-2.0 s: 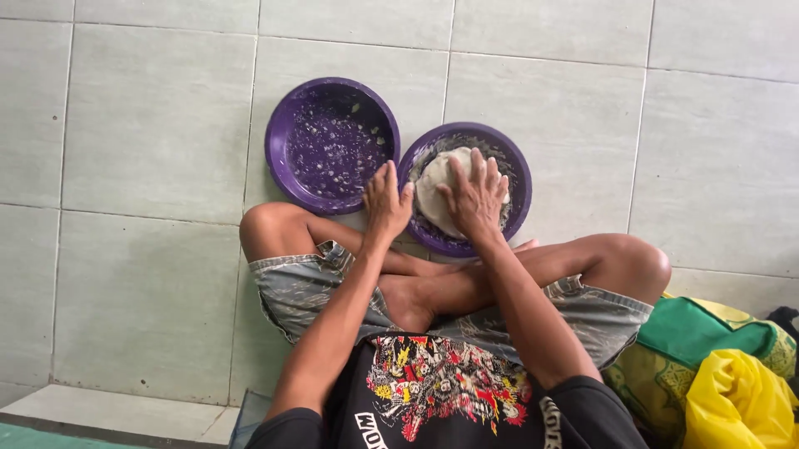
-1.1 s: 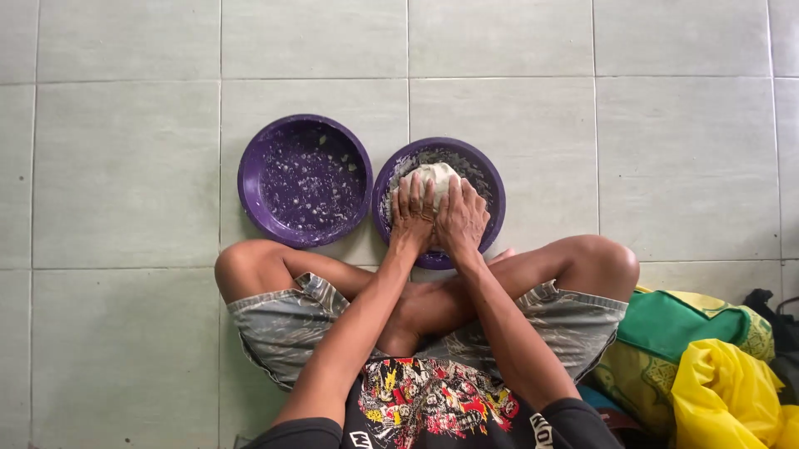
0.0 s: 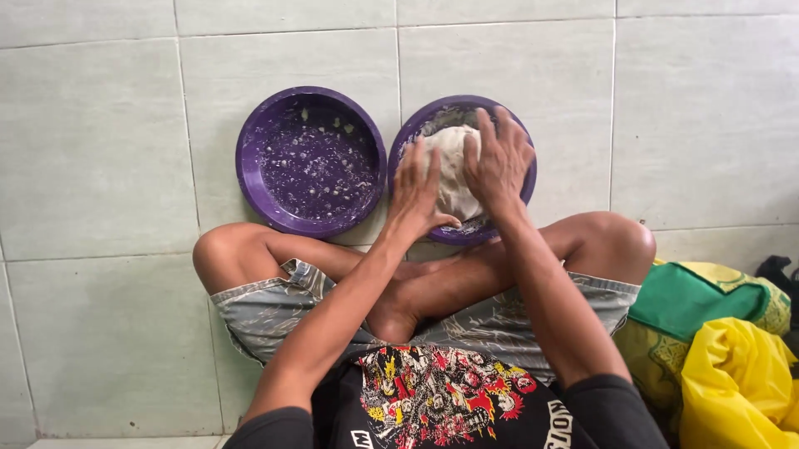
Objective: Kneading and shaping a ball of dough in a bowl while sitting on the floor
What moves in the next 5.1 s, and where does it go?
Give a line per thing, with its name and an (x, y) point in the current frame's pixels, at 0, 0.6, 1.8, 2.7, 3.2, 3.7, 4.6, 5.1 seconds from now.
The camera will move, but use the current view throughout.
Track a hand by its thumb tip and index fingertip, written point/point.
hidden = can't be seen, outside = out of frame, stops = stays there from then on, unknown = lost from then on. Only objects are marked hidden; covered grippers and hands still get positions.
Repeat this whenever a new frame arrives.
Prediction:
ball of white dough: (454, 172) (454, 181) (454, 170) (447, 174) (444, 166) (447, 180) (451, 182) (450, 192)
left hand: (460, 224)/(438, 146) (450, 229)/(451, 153) (463, 234)/(448, 142) (413, 157)/(413, 170) (442, 149)/(436, 131) (441, 193)/(433, 175) (431, 215)/(433, 157) (436, 191)/(436, 153)
right hand: (468, 137)/(480, 109) (468, 177)/(471, 152) (477, 142)/(471, 164) (475, 126)/(491, 143) (466, 144)/(481, 148) (445, 128)/(444, 141) (452, 152)/(456, 164) (474, 171)/(477, 199)

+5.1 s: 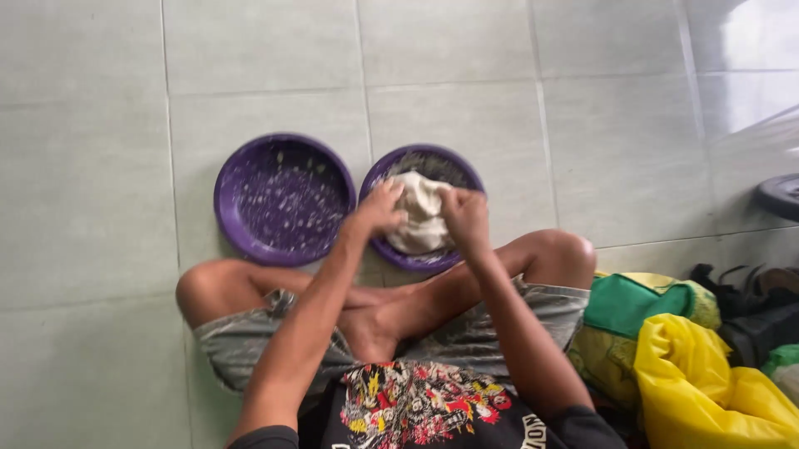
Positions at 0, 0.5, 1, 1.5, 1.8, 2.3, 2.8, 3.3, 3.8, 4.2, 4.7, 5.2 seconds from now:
ball of white dough: (418, 215) (424, 211) (416, 208) (421, 208) (426, 212) (426, 211) (420, 202) (425, 195) (427, 199) (426, 196) (430, 200) (425, 205)
left hand: (406, 217)/(404, 184) (397, 176)/(408, 209) (405, 176)/(418, 197) (421, 251)/(408, 183) (406, 246)/(404, 181) (396, 191)/(399, 175) (403, 182)/(404, 166) (407, 171)/(407, 176) (382, 170)/(394, 162) (416, 198)/(405, 159) (417, 205)/(410, 174) (382, 207)/(402, 164)
right hand: (438, 193)/(442, 216) (435, 176)/(440, 188) (460, 159)/(461, 192) (418, 186)/(419, 168) (413, 205)/(411, 205) (426, 176)/(427, 177) (420, 183)/(423, 171) (430, 171)/(434, 185) (403, 179)/(411, 166) (428, 163)/(427, 141) (423, 204)/(425, 202) (405, 174)/(407, 170)

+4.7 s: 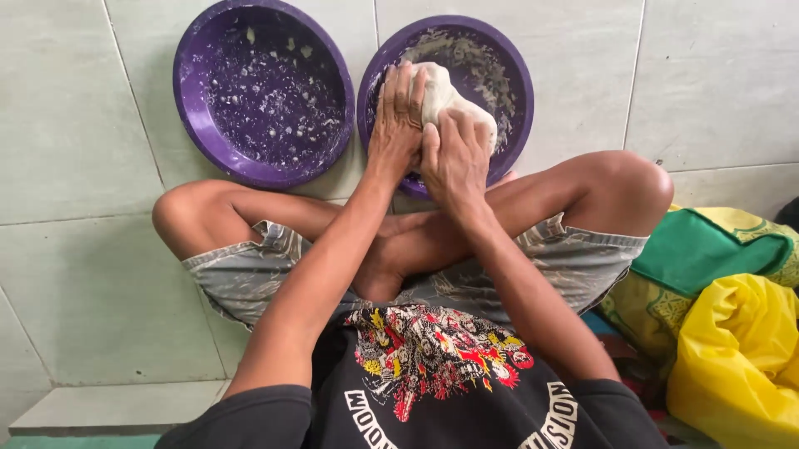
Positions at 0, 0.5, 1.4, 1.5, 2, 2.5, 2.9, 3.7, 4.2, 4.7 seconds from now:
ball of white dough: (444, 115) (439, 121) (434, 144) (431, 145) (417, 144) (419, 144) (421, 142) (430, 133) (423, 132) (417, 137)
left hand: (430, 116)/(420, 74) (382, 121)/(408, 59) (396, 149)/(402, 95) (386, 164)/(397, 102) (396, 118)/(406, 89) (389, 116)/(395, 96) (384, 156)/(393, 99) (421, 149)/(419, 88) (406, 158)/(395, 121) (407, 165)/(395, 139)
right hand: (432, 128)/(436, 121) (410, 77)/(415, 69) (451, 113)/(476, 80) (447, 117)/(467, 93) (421, 152)/(440, 154) (390, 103)/(395, 97) (400, 93)/(410, 91) (450, 130)/(464, 135) (408, 103)/(408, 88) (419, 107)/(427, 74)

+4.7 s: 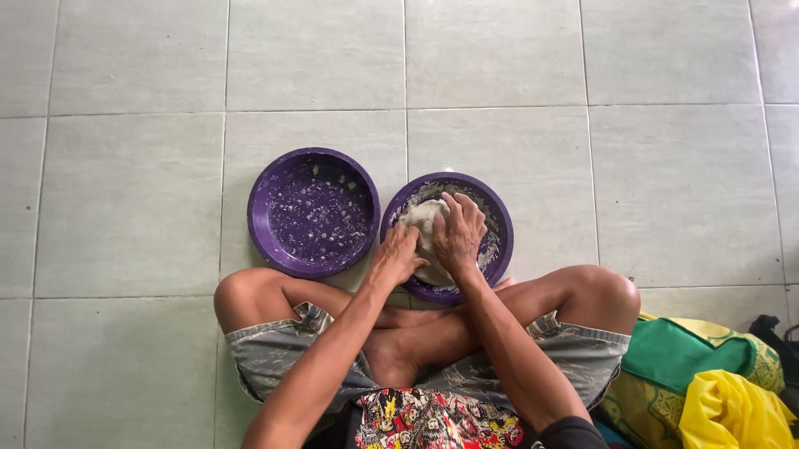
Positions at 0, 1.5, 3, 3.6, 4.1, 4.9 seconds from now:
ball of white dough: (433, 239) (435, 237) (444, 231) (442, 235) (455, 241) (456, 218)
left hand: (422, 263)/(415, 242) (419, 259)/(416, 245) (423, 269)/(419, 208) (415, 231)/(428, 205) (400, 230)/(401, 208) (461, 249)/(444, 200)
right hand: (437, 217)/(444, 195) (428, 217)/(435, 198) (421, 205)/(431, 181) (437, 219)/(442, 197) (423, 236)/(431, 226) (455, 210)/(479, 181)

